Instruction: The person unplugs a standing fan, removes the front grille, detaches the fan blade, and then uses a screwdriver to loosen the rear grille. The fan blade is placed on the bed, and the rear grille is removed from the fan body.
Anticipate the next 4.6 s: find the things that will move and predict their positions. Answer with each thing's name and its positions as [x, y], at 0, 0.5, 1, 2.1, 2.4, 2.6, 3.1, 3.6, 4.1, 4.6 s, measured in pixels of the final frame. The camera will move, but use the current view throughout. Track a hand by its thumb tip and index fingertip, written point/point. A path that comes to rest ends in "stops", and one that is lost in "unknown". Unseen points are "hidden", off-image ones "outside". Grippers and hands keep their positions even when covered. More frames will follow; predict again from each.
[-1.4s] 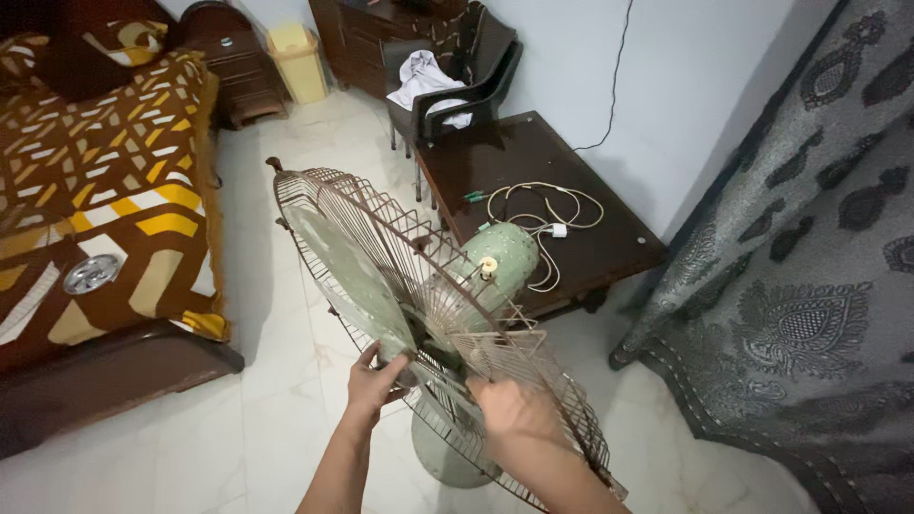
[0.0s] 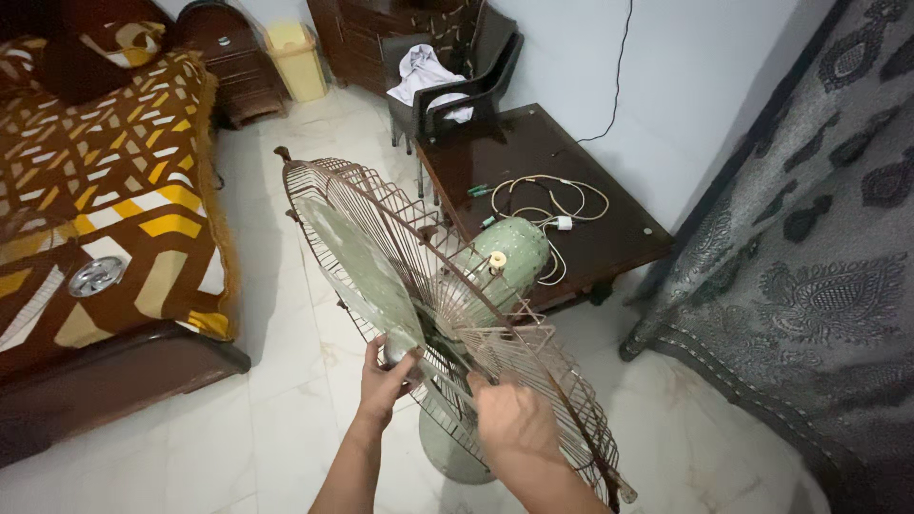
long screwdriver: [466, 368] [469, 372] [459, 372] [550, 274] [584, 252] [622, 251] [667, 231] [594, 245] [545, 232] [543, 234]
left hand: [417, 353]/[393, 338] [411, 353]/[388, 338] [406, 344]/[377, 322] [339, 344]/[295, 323] [460, 348]/[435, 298] [667, 339]/[649, 265] [627, 252]/[600, 220] [573, 240]/[555, 216] [553, 247]/[535, 227] [554, 248]/[537, 229]
right hand: [492, 402]/[481, 379] [499, 407]/[480, 371] [496, 415]/[476, 376] [579, 308]/[581, 278] [600, 287]/[599, 261] [641, 271]/[630, 255] [689, 244]/[670, 240] [601, 265]/[599, 252] [552, 248]/[553, 238] [561, 245]/[556, 236]

